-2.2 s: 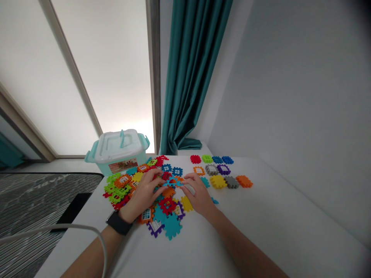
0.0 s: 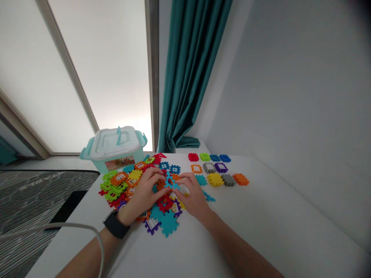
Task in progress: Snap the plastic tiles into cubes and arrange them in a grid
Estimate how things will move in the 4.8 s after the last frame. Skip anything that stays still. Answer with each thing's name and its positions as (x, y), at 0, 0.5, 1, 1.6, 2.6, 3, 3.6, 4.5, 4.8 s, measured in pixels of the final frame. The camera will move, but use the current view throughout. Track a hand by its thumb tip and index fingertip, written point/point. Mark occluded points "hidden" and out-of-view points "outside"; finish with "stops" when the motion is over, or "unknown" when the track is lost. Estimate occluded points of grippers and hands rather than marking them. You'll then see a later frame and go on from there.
light blue triangular tile: (170, 182) (167, 183) (170, 193) (172, 183) (174, 187) (183, 188) (207, 197) stops
left hand: (168, 187)/(165, 183) (160, 185)/(165, 181) (165, 192)/(172, 189) (166, 189)/(165, 185) (168, 191)/(168, 186) (171, 195)/(170, 190) (177, 208)/(181, 203) stops
right hand: (175, 189)/(175, 185) (176, 190)/(173, 179) (178, 190)/(173, 186) (180, 187)/(178, 185) (175, 190)/(174, 182) (184, 192)/(182, 184) (209, 201)/(206, 193) stops

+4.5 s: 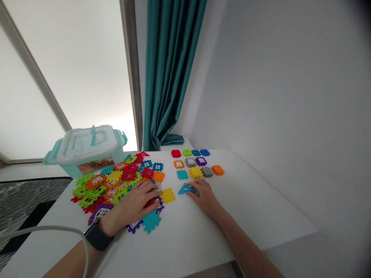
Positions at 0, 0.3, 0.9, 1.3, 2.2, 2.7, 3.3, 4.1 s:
solid orange square tile: (159, 177) (159, 177) (159, 177) (159, 177) (161, 177) (146, 181) (145, 184) (145, 180)
left hand: (159, 204)/(163, 198) (159, 204)/(163, 198) (138, 183)/(141, 184) (132, 182)/(135, 183) (138, 185)/(141, 183) (143, 190)/(144, 172) (146, 192)/(146, 176) (145, 188)/(145, 173)
right hand: (188, 192)/(186, 187) (189, 193)/(187, 184) (183, 191)/(179, 190) (154, 181)/(149, 182) (164, 181)/(161, 173) (155, 187)/(147, 172) (152, 189)/(144, 171) (152, 186)/(150, 173)

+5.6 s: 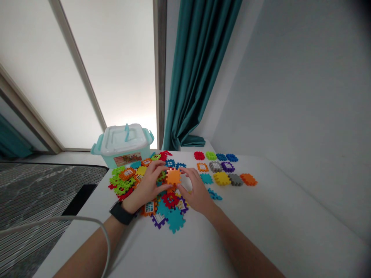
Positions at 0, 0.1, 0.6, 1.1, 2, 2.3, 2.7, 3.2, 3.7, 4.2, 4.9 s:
left hand: (171, 184)/(170, 171) (171, 184)/(170, 171) (172, 185)/(171, 172) (170, 188)/(173, 174) (167, 184)/(170, 177) (166, 182)/(171, 174) (167, 184)/(172, 177) (171, 186)/(171, 179) (164, 177)/(166, 177) (166, 179)/(168, 179) (169, 190)/(170, 177)
right hand: (179, 184)/(178, 170) (179, 184)/(178, 170) (178, 186)/(177, 170) (176, 190)/(177, 175) (176, 189)/(178, 176) (179, 187)/(179, 176) (177, 192)/(176, 175) (175, 189)/(179, 176) (179, 188)/(179, 183) (177, 191)/(176, 174) (177, 189)/(176, 174)

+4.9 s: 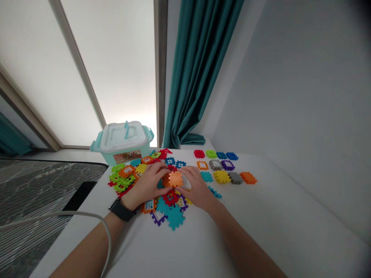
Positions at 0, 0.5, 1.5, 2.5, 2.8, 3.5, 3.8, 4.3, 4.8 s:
solid orange square tile: (175, 178) (175, 179) (191, 178) (252, 176) (250, 175) stops
left hand: (169, 187)/(170, 174) (169, 187)/(172, 174) (187, 187)/(185, 173) (230, 213)/(236, 207) (228, 213)/(235, 209) (229, 215)/(234, 209) (228, 215)/(234, 209) (229, 215)/(234, 209) (228, 207)/(233, 200)
right hand: (177, 187)/(176, 172) (176, 187)/(174, 170) (193, 187)/(191, 176) (256, 184)/(253, 179) (253, 179)/(249, 176) (249, 181)/(246, 175) (249, 181)/(245, 175) (250, 181)/(246, 175) (249, 184)/(243, 178)

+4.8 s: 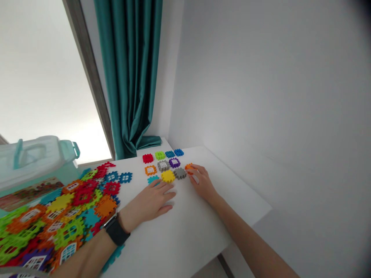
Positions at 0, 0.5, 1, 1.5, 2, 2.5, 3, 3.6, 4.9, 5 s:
lime green window tile: (70, 232) (70, 232) (70, 232) (70, 232) (70, 232) (65, 233) (67, 229) (86, 224) (89, 213) (89, 213)
left hand: (172, 207)/(177, 198) (131, 203)/(137, 193) (91, 211)/(97, 208) (86, 216)/(92, 208) (72, 245)/(76, 220) (81, 230)/(76, 227) (83, 220)/(76, 222) (87, 216)/(83, 221) (93, 223)/(93, 201) (93, 223)/(93, 202)
right hand: (191, 176)/(186, 172) (157, 186)/(149, 183) (107, 213)/(102, 210) (107, 216)/(103, 208) (110, 213)/(105, 205) (110, 214)/(106, 205) (110, 213)/(105, 205) (104, 212)/(103, 217) (105, 217)/(93, 213) (105, 216)/(93, 213)

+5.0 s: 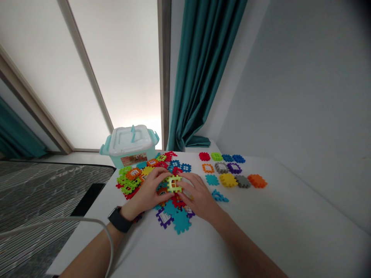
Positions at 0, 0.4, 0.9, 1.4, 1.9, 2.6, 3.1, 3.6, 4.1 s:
right hand: (181, 192)/(175, 185) (183, 191)/(176, 190) (182, 184)/(182, 188) (181, 189)/(179, 177) (183, 189)/(177, 184) (185, 188)/(179, 187) (188, 182)/(189, 188) (188, 182)/(189, 190) (188, 185)/(183, 186)

